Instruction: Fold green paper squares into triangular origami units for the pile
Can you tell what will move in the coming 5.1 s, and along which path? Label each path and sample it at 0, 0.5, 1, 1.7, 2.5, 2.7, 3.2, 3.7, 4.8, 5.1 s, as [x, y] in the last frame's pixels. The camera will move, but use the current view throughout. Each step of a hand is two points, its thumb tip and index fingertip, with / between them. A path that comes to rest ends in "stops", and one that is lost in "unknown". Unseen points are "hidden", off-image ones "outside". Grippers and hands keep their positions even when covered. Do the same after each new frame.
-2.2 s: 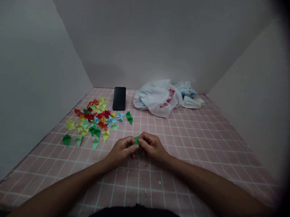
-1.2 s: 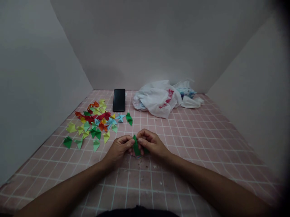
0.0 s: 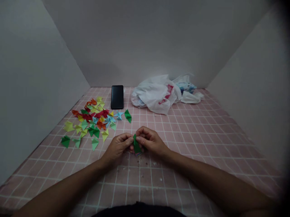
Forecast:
right hand: [134, 138]/[137, 138] [135, 140]/[136, 134] [138, 141]/[137, 139] [139, 139]/[137, 141] [138, 141]/[136, 143] [137, 141]/[135, 144] [135, 137]/[138, 137] [137, 141]/[136, 142] stops

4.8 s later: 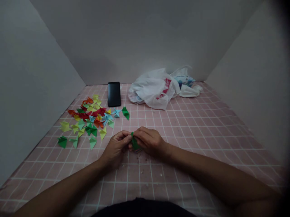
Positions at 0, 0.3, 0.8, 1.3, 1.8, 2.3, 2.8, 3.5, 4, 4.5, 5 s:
right hand: [136, 138]/[133, 140] [136, 139]/[133, 140] [134, 131]/[136, 134] [135, 138]/[134, 137] [132, 138]/[134, 137] [133, 137]/[135, 139] stops

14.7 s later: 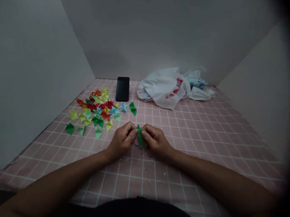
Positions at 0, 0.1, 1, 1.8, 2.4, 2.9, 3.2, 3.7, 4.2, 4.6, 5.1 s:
green folded origami paper: [140, 134] [140, 134] [140, 137] [139, 124] [140, 134] [143, 134] [142, 136] [144, 134] [143, 135] [144, 135] [146, 135]
left hand: [138, 129]/[135, 137] [138, 130]/[136, 136] [139, 133]/[135, 141] [134, 128]/[135, 126] [141, 135]/[140, 136] [145, 138]/[141, 138] [142, 137]/[140, 137] [143, 138]/[141, 137] [143, 139]/[140, 138] stops
right hand: [141, 132]/[145, 139] [141, 132]/[144, 139] [138, 137]/[147, 144] [138, 127]/[138, 130] [144, 134]/[141, 133] [145, 134]/[143, 136] [146, 135]/[140, 134] [145, 136]/[143, 139] [145, 137]/[142, 138] [145, 138]/[144, 139] [146, 140]/[141, 140]

